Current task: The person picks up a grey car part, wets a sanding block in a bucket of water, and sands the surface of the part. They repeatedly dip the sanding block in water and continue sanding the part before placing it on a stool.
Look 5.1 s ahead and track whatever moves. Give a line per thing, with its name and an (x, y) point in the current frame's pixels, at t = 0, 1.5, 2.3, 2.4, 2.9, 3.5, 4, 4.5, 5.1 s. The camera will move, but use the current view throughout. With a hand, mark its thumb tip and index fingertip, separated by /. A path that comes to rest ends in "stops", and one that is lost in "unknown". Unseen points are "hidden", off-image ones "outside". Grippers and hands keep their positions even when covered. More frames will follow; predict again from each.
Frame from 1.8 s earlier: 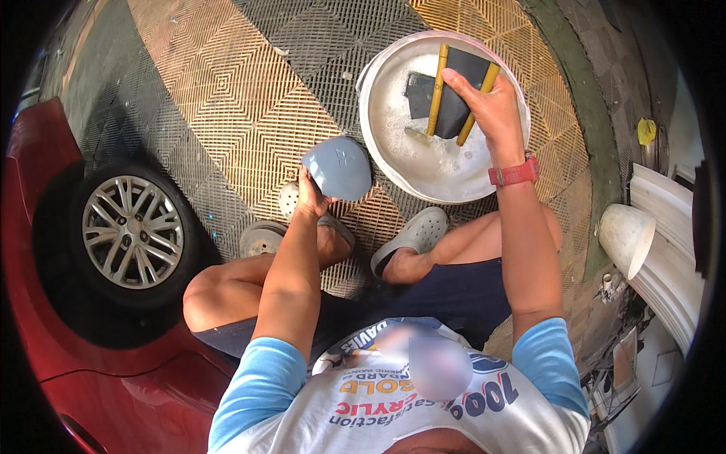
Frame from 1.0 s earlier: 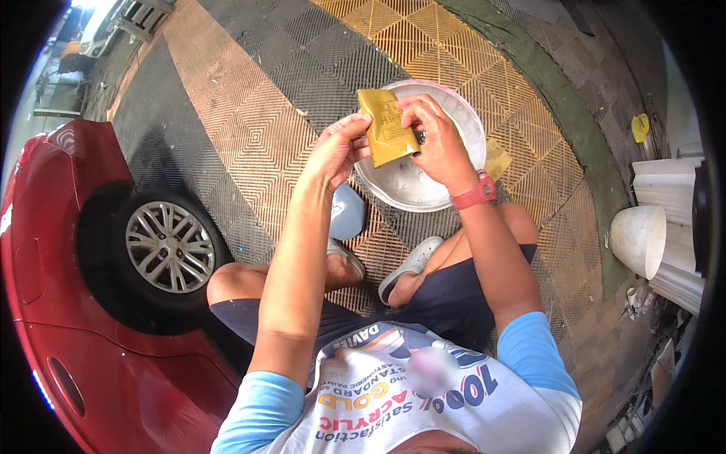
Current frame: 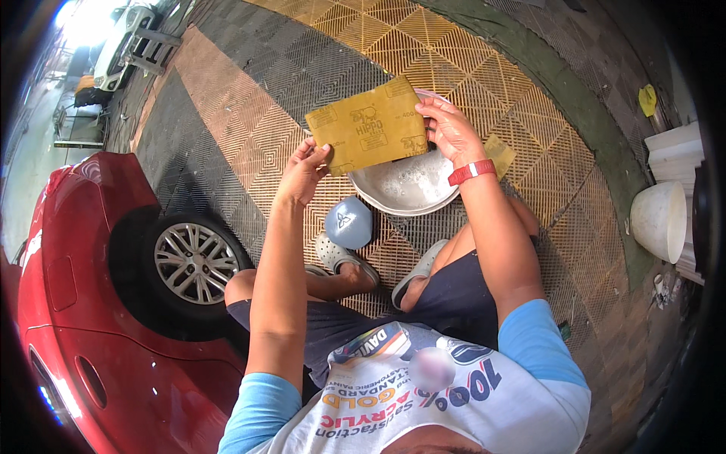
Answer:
black and yellow sandpaper: (368, 126) (364, 149) (383, 151) (384, 144) (389, 120) (392, 163) (384, 158) (305, 154) (379, 133)
yellow sandpaper strip: hidden hidden hidden hidden hidden hidden hidden (420, 129) (389, 173)
left hand: (325, 145)/(323, 141) (355, 142)/(351, 135) (362, 148)/(356, 159) (370, 157)/(361, 166) (367, 160)/(360, 154) (367, 126)/(383, 130) (370, 127)/(362, 131) (268, 136)/(278, 143) (369, 133)/(368, 128)
right hand: (417, 104)/(417, 103) (384, 122)/(387, 122) (397, 115)/(401, 113) (401, 111)/(406, 111) (409, 96)/(415, 98) (380, 127)/(390, 120) (378, 129)/(381, 127) (417, 94)/(431, 83) (386, 130)/(383, 127)

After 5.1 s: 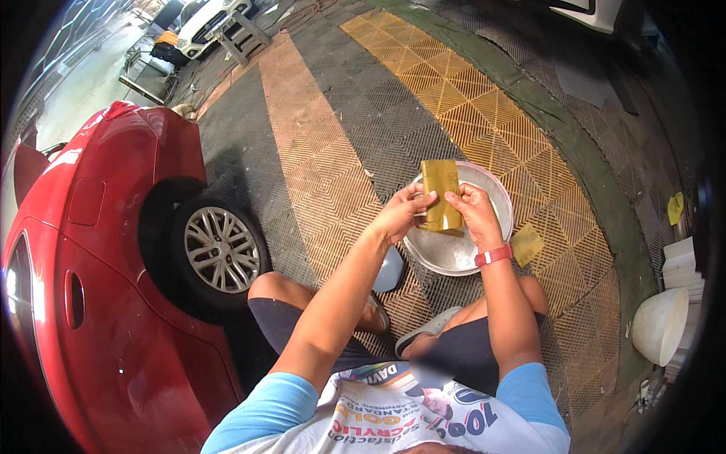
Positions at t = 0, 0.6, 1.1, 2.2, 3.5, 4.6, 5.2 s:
grey car part with Mitsubishi logo: (387, 269) (387, 269) (387, 269) (394, 273) (330, 150) (383, 187) (399, 189)
black and yellow sandpaper: (440, 195) (434, 205) (441, 211) (447, 222) (468, 187) (434, 151) (341, 184)
left hand: (433, 193)/(432, 189) (407, 192)/(406, 192) (421, 199)/(420, 185) (388, 264)/(376, 262) (276, 167)/(312, 144) (326, 215)/(377, 185) (354, 246)/(384, 185)
right hand: (447, 195)/(444, 191) (459, 189)/(446, 194) (440, 204)/(435, 190) (444, 227)/(440, 223) (472, 176)/(471, 167) (427, 152)/(436, 134) (331, 235)/(321, 201)

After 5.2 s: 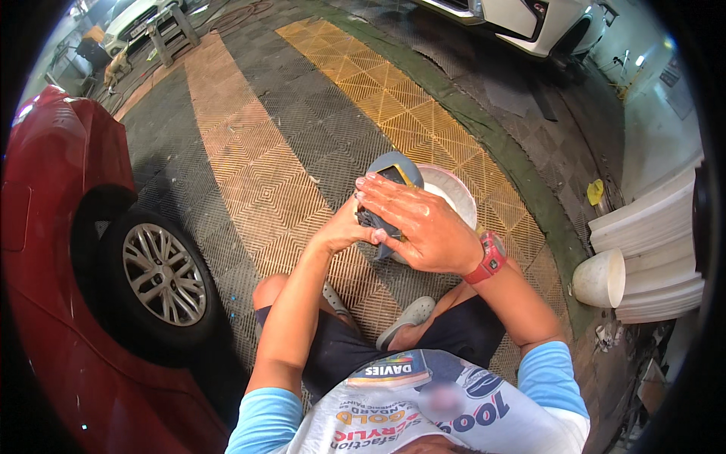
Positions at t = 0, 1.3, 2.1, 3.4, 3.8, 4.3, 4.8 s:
grey car part with Mitsubishi logo: (394, 187) (390, 220) (401, 211) (392, 213) (384, 207) (386, 208) (386, 197)
black and yellow sandpaper: (392, 177) (402, 166) (433, 176) (440, 160) (424, 172) (425, 160) (382, 222)
left hand: (381, 242)/(381, 183) (377, 222)/(391, 191) (378, 241)/(391, 201) (366, 249)/(383, 200) (360, 230)/(387, 198) (352, 186)/(386, 195) (334, 167)/(386, 173)
right hand: (382, 230)/(365, 195) (399, 216)/(382, 182) (438, 175)/(416, 161) (444, 202)/(415, 171) (432, 223)/(395, 185) (422, 199)/(401, 162) (386, 264)/(361, 243)

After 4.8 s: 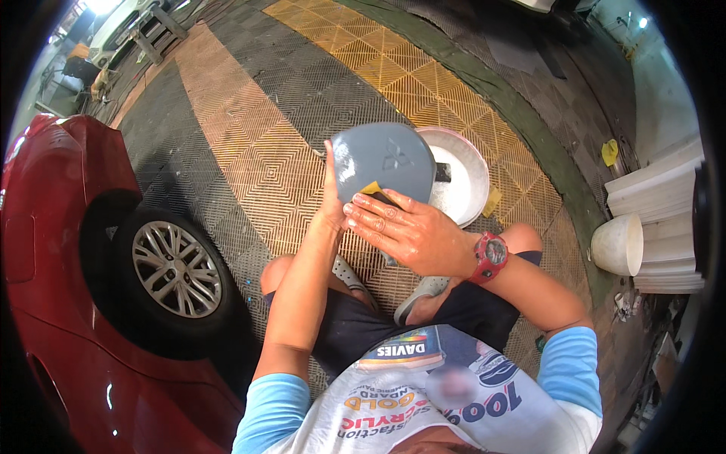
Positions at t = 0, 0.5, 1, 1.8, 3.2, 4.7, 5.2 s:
grey car part with Mitsubishi logo: (382, 166) (342, 153) (350, 151) (327, 158) (361, 167) (384, 206) (382, 198)
black and yellow sandpaper: (378, 194) (416, 152) (351, 176) (402, 153) (418, 200) (397, 154) (358, 188)
left hand: (322, 140)/(380, 140) (297, 147)/(342, 130) (296, 149)/(342, 131) (298, 149)/(323, 127) (318, 159)/(349, 143) (357, 158)/(383, 149) (355, 152)/(384, 144)
right hand: (386, 239)/(357, 219) (409, 204)/(382, 173) (347, 226)/(323, 193) (400, 209)/(362, 174) (411, 201)/(418, 160) (380, 181)/(369, 148) (373, 194)/(354, 171)

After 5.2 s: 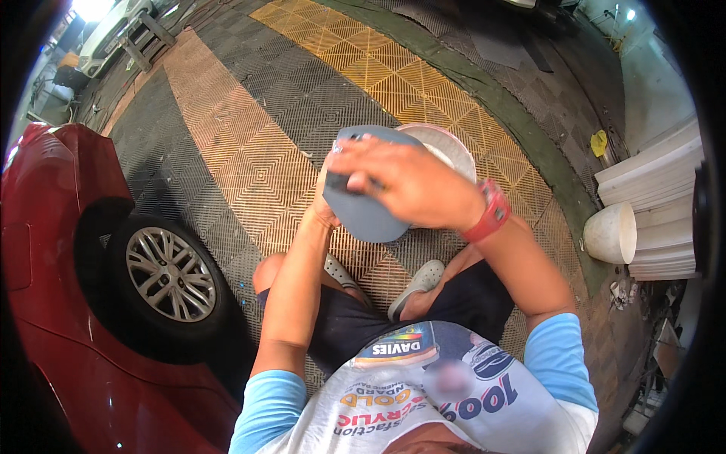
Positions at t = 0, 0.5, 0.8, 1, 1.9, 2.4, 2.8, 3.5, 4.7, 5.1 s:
grey car part with Mitsubishi logo: (370, 193) (357, 175) (354, 167) (343, 149) (314, 146) (315, 143) (321, 143) (327, 142) (388, 185) (367, 172)
black and yellow sandpaper: (344, 182) (415, 150) (421, 134) (398, 164) (384, 177) (406, 146) (349, 169) (379, 167) (424, 132) (443, 149)
left hand: (342, 149)/(370, 141) (324, 152)/(351, 139) (316, 145)/(349, 131) (300, 148)/(334, 129) (292, 147)/(315, 126) (289, 145)/(314, 124) (274, 161)/(305, 135) (274, 157)/(306, 128) (336, 146)/(381, 146) (316, 153)/(356, 144)
right hand: (358, 186)/(339, 166) (442, 198)/(396, 164) (430, 184)/(394, 142) (396, 220)/(366, 183) (379, 209)/(374, 164) (389, 171)/(386, 124) (347, 218)/(323, 174) (392, 209)/(360, 183) (418, 131)/(395, 126) (437, 149)/(418, 127)

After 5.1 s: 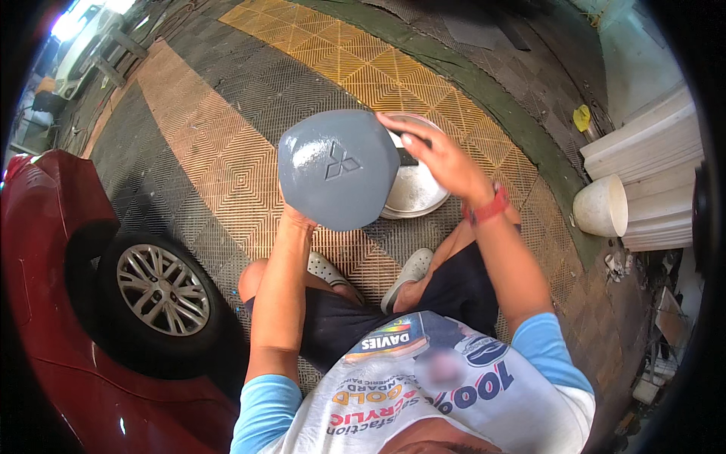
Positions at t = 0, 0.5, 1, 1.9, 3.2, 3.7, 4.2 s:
grey car part with Mitsubishi logo: (338, 169) (355, 182) (376, 184) (376, 193) (330, 158) (333, 160) (327, 151)
black and yellow sandpaper: (411, 138) (364, 132) (388, 126) (394, 129) (379, 151) (375, 128) (357, 183)
left hand: (285, 155)/(324, 142) (317, 149)/(354, 143) (340, 156)/(367, 156) (330, 155)/(366, 156) (286, 150)/(321, 133) (287, 144)/(335, 129) (273, 145)/(320, 129)
right hand: (404, 139)/(383, 118) (361, 171)/(343, 141) (382, 140)/(367, 127) (391, 136)/(373, 135) (366, 191)/(357, 150) (364, 157)/(354, 122) (376, 222)/(340, 202)

